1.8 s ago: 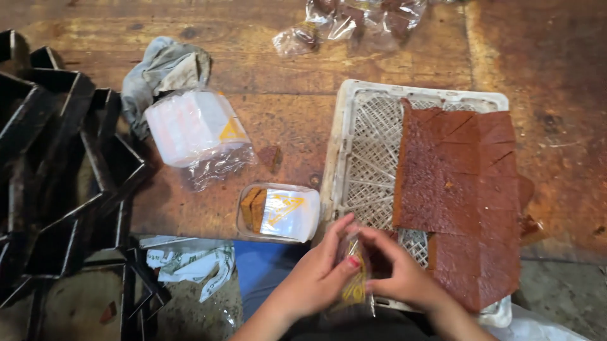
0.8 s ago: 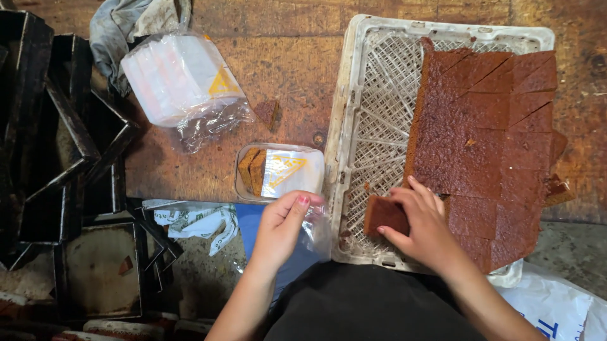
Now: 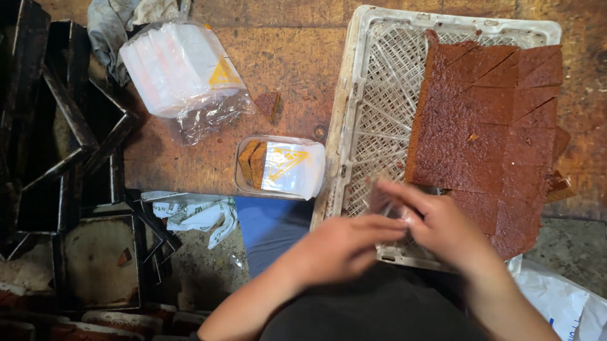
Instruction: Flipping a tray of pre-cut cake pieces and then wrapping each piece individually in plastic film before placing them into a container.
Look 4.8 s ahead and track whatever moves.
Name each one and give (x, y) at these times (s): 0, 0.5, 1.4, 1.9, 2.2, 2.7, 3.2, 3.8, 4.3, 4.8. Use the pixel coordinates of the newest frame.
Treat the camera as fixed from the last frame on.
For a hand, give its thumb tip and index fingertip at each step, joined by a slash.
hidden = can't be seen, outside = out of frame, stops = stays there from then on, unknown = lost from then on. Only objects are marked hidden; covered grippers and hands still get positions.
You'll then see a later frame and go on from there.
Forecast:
brown cake wedge: hidden hidden (419, 174) (419, 174) (405, 182) (392, 199) hidden hidden hidden hidden
brown cake wedge: hidden hidden hidden (432, 206) (427, 217) (429, 207) (431, 197) (367, 202) hidden hidden
brown cake wedge: hidden hidden hidden hidden hidden hidden hidden hidden (430, 136) (398, 192)
clear wrapper with yellow print: hidden hidden (291, 168) (303, 176) (338, 185) (383, 193) hidden hidden hidden hidden
clear wrapper with yellow print: hidden hidden hidden hidden hidden (292, 172) (291, 169) (364, 197) hidden hidden
left hand: (370, 253)/(402, 237) (296, 192)/(308, 180) (316, 197)/(304, 196) (322, 192)/(328, 185) (339, 202)/(351, 184) (386, 243)/(412, 228) (293, 170)/(272, 166) (343, 204)/(368, 171) (312, 193)/(309, 194) (318, 196)/(319, 194)
right hand: (403, 214)/(380, 184) (411, 247)/(391, 219) (395, 212)/(395, 173) (433, 219)/(423, 189) (411, 188)/(392, 168) (400, 211)/(408, 181) (411, 203)/(447, 191) (376, 210)/(359, 195) (433, 167)/(412, 137) (404, 197)/(414, 190)

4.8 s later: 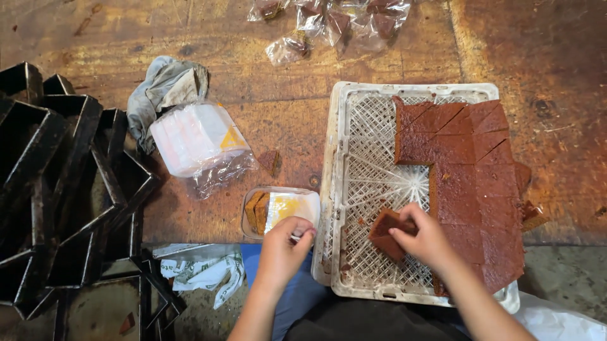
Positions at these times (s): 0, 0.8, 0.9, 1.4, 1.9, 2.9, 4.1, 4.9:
brown cake wedge: (387, 227) (330, 222) (330, 222) (339, 219) (357, 71) hidden hidden hidden
brown cake wedge: (391, 244) (386, 242) (386, 242) (386, 242) (386, 242) (401, 257) (385, 248) hidden
brown cake wedge: hidden hidden hidden (402, 148) (402, 148) (402, 148) (402, 148) (422, 134)
clear wrapper with yellow print: (292, 212) (251, 208) (245, 208) (303, 215) (355, 75) hidden hidden hidden
clear wrapper with yellow print: hidden hidden hidden hidden (289, 210) (287, 213) (355, 224) hidden
left hand: (312, 233)/(313, 231) (272, 222)/(266, 192) (270, 223)/(263, 192) (309, 243)/(316, 208) (291, 219)/(270, 209) (286, 223)/(280, 224) (368, 250)/(378, 220) (365, 252)/(368, 247)
right hand: (393, 232)/(401, 225) (375, 215)/(371, 205) (364, 220)/(362, 211) (345, 232)/(337, 214) (408, 213)/(424, 168) (391, 270)/(390, 249) (390, 263)/(377, 242) (426, 149)/(425, 132)

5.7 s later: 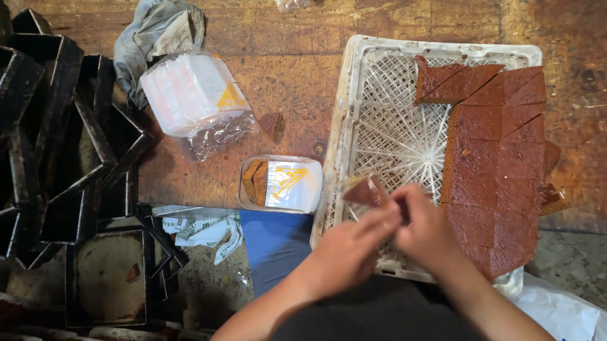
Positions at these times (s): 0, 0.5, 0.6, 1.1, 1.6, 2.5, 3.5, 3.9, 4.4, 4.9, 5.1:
brown cake wedge: hidden (404, 215) (400, 213) (367, 178) hidden hidden hidden hidden hidden hidden hidden
brown cake wedge: (434, 81) (434, 81) (434, 81) (434, 81) (447, 71) (395, 196) hidden hidden hidden hidden hidden
brown cake wedge: hidden hidden hidden hidden hidden (365, 203) (366, 206) (392, 196) (406, 238) hidden hidden
brown cake wedge: hidden hidden hidden hidden hidden hidden hidden hidden hidden (460, 265) (445, 257)
clear wrapper with yellow print: (291, 185) (291, 183) (291, 181) (364, 181) hidden hidden hidden hidden hidden hidden hidden
clear wrapper with yellow print: hidden hidden hidden (289, 184) (289, 185) (396, 200) hidden hidden hidden hidden hidden
clear wrapper with yellow print: hidden hidden hidden hidden hidden (289, 184) (291, 190) (340, 217) (406, 235) hidden hidden
left hand: (374, 247)/(399, 220) (309, 198)/(310, 198) (303, 198)/(309, 192) (356, 223)/(378, 208) (302, 207)/(309, 203) (344, 227)/(370, 210) (300, 197)/(297, 195) (321, 215)/(326, 202) (360, 249)/(385, 233) (355, 232)/(366, 217) (348, 222)/(355, 212)
right hand: (395, 217)/(394, 202) (408, 233)/(396, 199) (397, 227)/(391, 199) (387, 181)/(364, 158) (451, 90)/(443, 66) (424, 205)/(382, 181) (352, 207)/(371, 178) (400, 209)/(401, 186) (425, 231)/(395, 215) (508, 277)/(532, 254) (503, 275)/(522, 256)

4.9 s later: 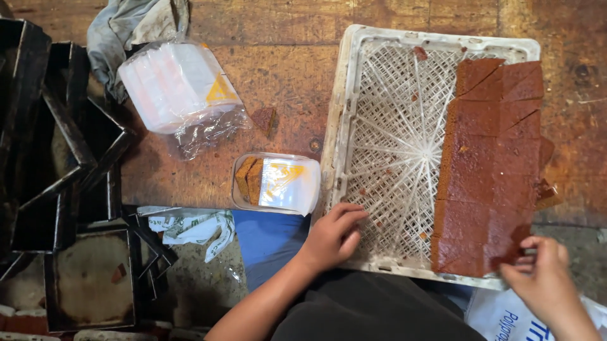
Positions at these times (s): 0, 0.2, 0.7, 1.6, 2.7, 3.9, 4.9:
brown cake wedge: (455, 258) (441, 250) (370, 235) (356, 207) hidden hidden hidden
brown cake wedge: hidden hidden hidden (311, 145) (311, 145) (309, 142) (389, 185)
brown cake wedge: hidden hidden (414, 216) hidden (410, 232) stops
clear wrapper with yellow print: hidden hidden (283, 188) (298, 185) outside hidden hidden
clear wrapper with yellow print: hidden hidden hidden hidden hidden (284, 184) (386, 187)
left hand: (354, 231)/(365, 216) (348, 222)/(354, 211) (340, 226)/(349, 211) (323, 209)/(336, 192) (303, 209)/(306, 208) (310, 210)/(293, 190) (326, 210)/(337, 197)
right hand: (503, 268)/(525, 245) (499, 267)/(516, 248) (420, 245)/(417, 225) (356, 224)/(354, 210) (410, 151)/(409, 115) (306, 140)/(330, 138) (407, 181)/(376, 156)

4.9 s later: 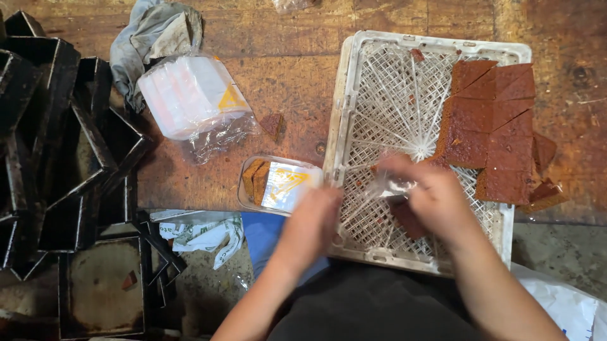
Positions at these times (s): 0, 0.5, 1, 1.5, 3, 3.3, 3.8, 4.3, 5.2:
brown cake wedge: (389, 174) (387, 175) (342, 194) hidden hidden hidden hidden hidden hidden
brown cake wedge: (440, 176) (440, 176) (440, 176) (440, 176) (385, 183) (374, 198) (398, 108) hidden hidden
brown cake wedge: hidden hidden hidden hidden hidden (384, 176) (384, 176) (413, 170) (363, 216)
clear wrapper with yellow print: (289, 187) (292, 187) (337, 194) hidden hidden hidden hidden hidden hidden
clear wrapper with yellow print: hidden hidden hidden hidden (300, 187) (327, 192) (396, 106) hidden hidden
clear wrapper with yellow print: hidden hidden hidden hidden hidden hidden (289, 186) (298, 189) (351, 208)
left hand: (333, 207)/(343, 195) (310, 204)/(313, 200) (359, 221)/(377, 190) (317, 215)/(312, 213) (319, 209)/(325, 203) (339, 217)/(350, 183) (333, 205)/(336, 194) (313, 210)/(316, 205) (371, 237)/(391, 212)
right hand: (411, 179)/(380, 156) (390, 194)/(397, 179) (370, 222)/(369, 200) (366, 197)/(371, 167) (397, 207)/(407, 196) (401, 211)/(393, 195) (418, 183)/(405, 149) (403, 176)/(421, 148) (382, 243)/(379, 234)

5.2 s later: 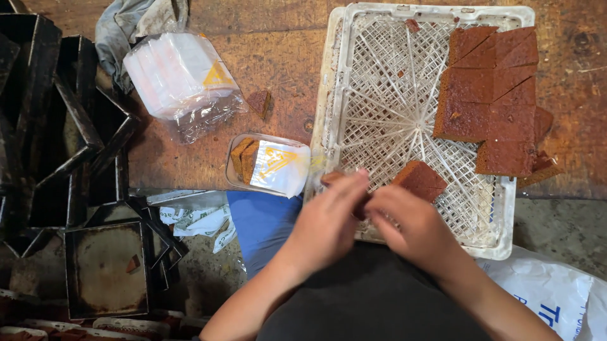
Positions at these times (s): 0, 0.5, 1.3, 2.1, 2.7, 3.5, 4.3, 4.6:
brown cake wedge: (417, 178) (417, 178) (360, 184) hidden hidden hidden hidden hidden
brown cake wedge: (429, 188) (429, 188) hidden (414, 186) (335, 180) hidden hidden hidden
brown cake wedge: hidden hidden (448, 120) (448, 120) (448, 120) (453, 119) (336, 162) (334, 162)
clear wrapper with yellow print: (280, 169) (277, 163) (306, 170) hidden hidden hidden hidden hidden
clear wrapper with yellow print: hidden hidden (274, 169) (277, 165) (300, 163) hidden hidden hidden
clear wrapper with yellow print: hidden hidden hidden hidden (272, 161) (274, 164) (315, 155) (323, 147)
left hand: (352, 208)/(370, 181) (287, 188)/(291, 185) (322, 199)/(335, 166) (283, 179)/(292, 174) (302, 185)/(321, 160) (292, 181)/(297, 186) (340, 184)/(349, 148) (346, 197)/(367, 173)
right hand: (365, 214)/(361, 206) (416, 176)/(417, 141) (382, 203)/(372, 180) (400, 180)/(408, 175) (362, 196)/(343, 180) (449, 137)/(452, 107) (358, 194)/(361, 172) (365, 177)/(379, 158)

